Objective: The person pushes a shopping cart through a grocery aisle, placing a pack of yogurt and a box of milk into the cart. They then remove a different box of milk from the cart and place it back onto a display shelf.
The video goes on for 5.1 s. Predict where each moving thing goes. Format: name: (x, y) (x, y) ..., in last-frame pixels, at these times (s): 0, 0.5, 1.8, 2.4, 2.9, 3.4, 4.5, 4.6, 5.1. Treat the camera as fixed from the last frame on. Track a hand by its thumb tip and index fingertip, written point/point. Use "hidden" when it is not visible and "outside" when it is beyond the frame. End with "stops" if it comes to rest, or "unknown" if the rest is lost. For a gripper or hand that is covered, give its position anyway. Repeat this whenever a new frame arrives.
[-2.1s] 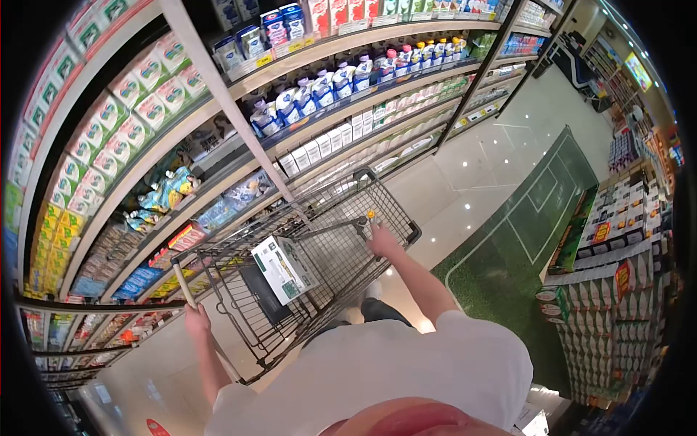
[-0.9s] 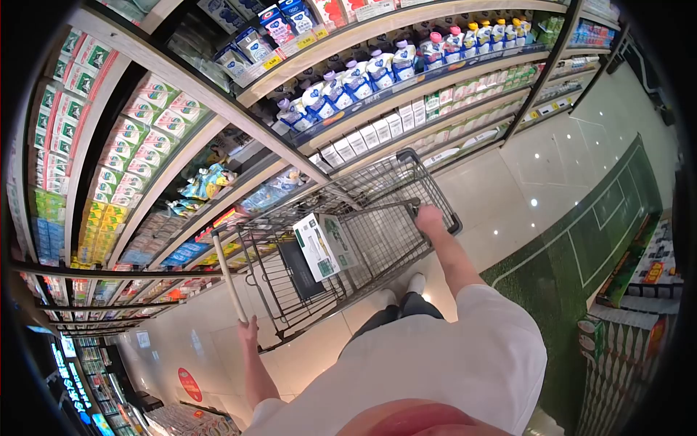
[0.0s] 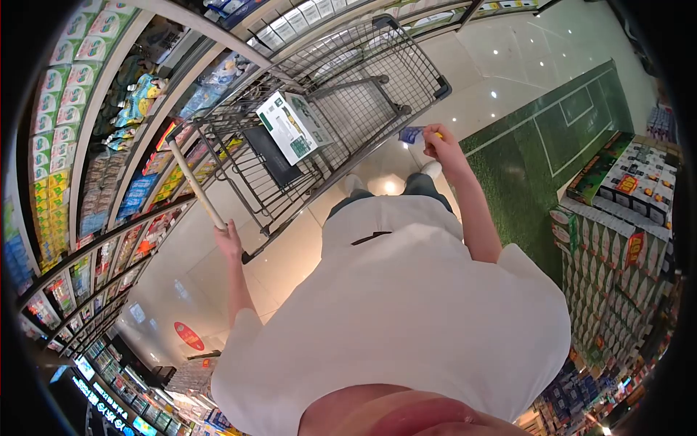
metal shopping cart: (314, 120) (355, 118) (386, 57) (387, 41) (382, 38) (384, 37) (378, 41) (377, 41) (378, 31)
blue and white yogurt pouch with yellow cap: (414, 135) (528, 120) outside outside outside outside outside stops
left hand: (230, 218)/(224, 223) (250, 215)/(242, 226) (301, 135)/(292, 145) (307, 118)/(302, 132) (306, 110)/(303, 121) (308, 114)/(305, 122) (299, 123)/(296, 133) stops
right hand: (425, 133)/(423, 132) (533, 138)/(535, 118) outside outside outside outside outside outside (450, 42)/(450, 38)

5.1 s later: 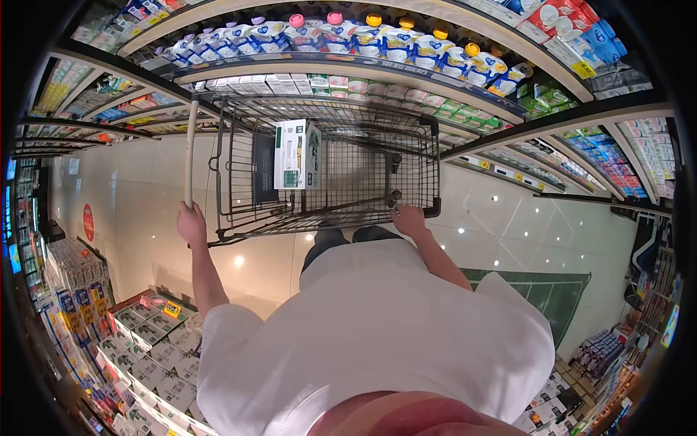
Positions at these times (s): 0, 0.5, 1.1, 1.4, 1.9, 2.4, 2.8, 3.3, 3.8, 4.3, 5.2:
metal shopping cart: (323, 161) (319, 164) (324, 167) (324, 167) (324, 168) (322, 169) (323, 169) (323, 168) (318, 169) (288, 176) (299, 168)
right hand: (392, 212)/(400, 206) (413, 153)/(417, 146) (489, 74)/(487, 82) (485, 49)/(484, 72) (467, 43)/(469, 73) (486, 53)/(484, 83) (478, 48)/(475, 78) (473, 46)/(472, 76) (487, 83)/(481, 83) (339, 194)/(340, 196) (309, 213)/(321, 210)

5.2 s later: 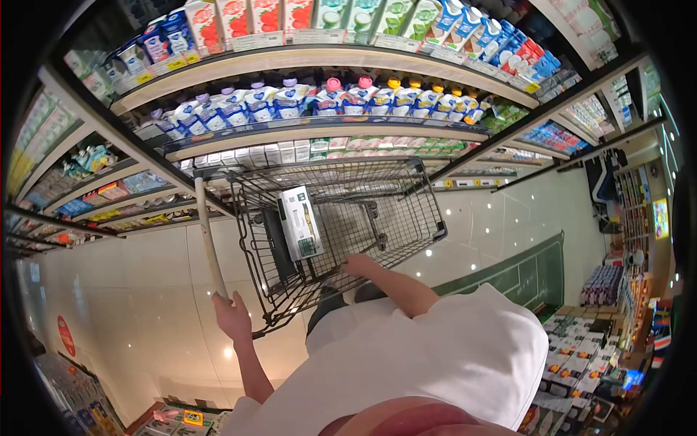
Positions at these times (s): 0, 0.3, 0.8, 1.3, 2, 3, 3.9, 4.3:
metal shopping cart: (327, 227) (327, 225) (360, 269) (366, 289) (321, 350) (236, 399) (166, 386) (138, 404)
left hand: (234, 295)/(218, 293) (237, 301)/(221, 300) (260, 335)/(250, 339) (284, 358)/(274, 360) (304, 410)/(297, 404) outside (226, 435)/outside (181, 427)/(175, 422)
right hand: (340, 269)/(347, 264) (352, 263)/(358, 260) (387, 309)/(388, 294) (399, 317)/(402, 303) (390, 331)/(388, 321) (297, 375)/(286, 370) (193, 345)/(185, 342) (197, 412)/(186, 402)

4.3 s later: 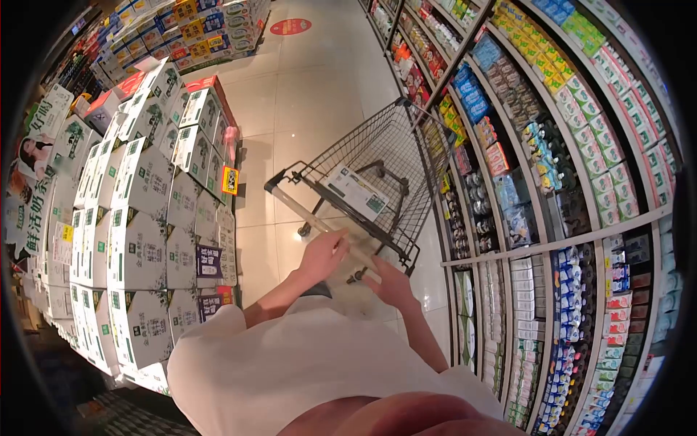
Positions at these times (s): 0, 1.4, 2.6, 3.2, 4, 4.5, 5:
metal shopping cart: (368, 180) (389, 107) (354, 54) (357, 44) (360, 38) (365, 39) (333, 38)
white and green milk box with handle: (356, 193) (356, 193) (356, 193) (358, 88) (366, 87) (377, 25) (354, 9)
left hand: (344, 243)/(345, 232) (330, 137)/(324, 128) (321, 73)/(317, 72) (333, 68)/(331, 65) (345, 63)/(341, 60) (345, 59)/(339, 60) (336, 26)/(350, 24)
right hand: (371, 274)/(377, 259) (422, 186)/(418, 183) (395, 96)/(394, 98) (361, 86)/(363, 85) (366, 86)/(371, 88) (384, 23)/(389, 21) outside

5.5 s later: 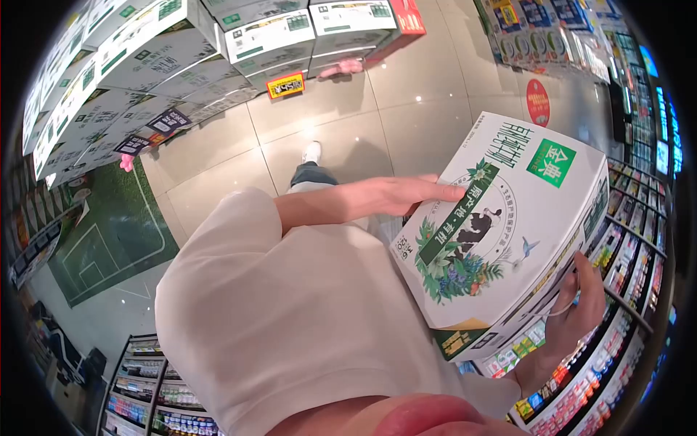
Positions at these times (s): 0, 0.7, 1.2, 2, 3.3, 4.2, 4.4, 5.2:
metal shopping cart: (458, 233) (458, 233) (458, 233) (458, 233) (494, 326) (517, 313) (526, 302) (548, 274)
white and green milk box with handle: (501, 234) (430, 100) (304, 10) (292, 22) hidden hidden hidden hidden
left hand: (463, 190)/(472, 195) (358, 83)/(384, 82) (287, 47)/(301, 46) (299, 46)/(302, 47) (455, 304)/(453, 291) (399, 289)/(392, 278) (405, 287)/(395, 277) (448, 278)/(438, 268)
right hand: (565, 268)/(578, 258) (500, 63)/(499, 71) outside (404, 55)/(409, 40) (430, 333)/(433, 335) (478, 315)/(476, 314) (487, 309)/(484, 308) (510, 295)/(509, 295)

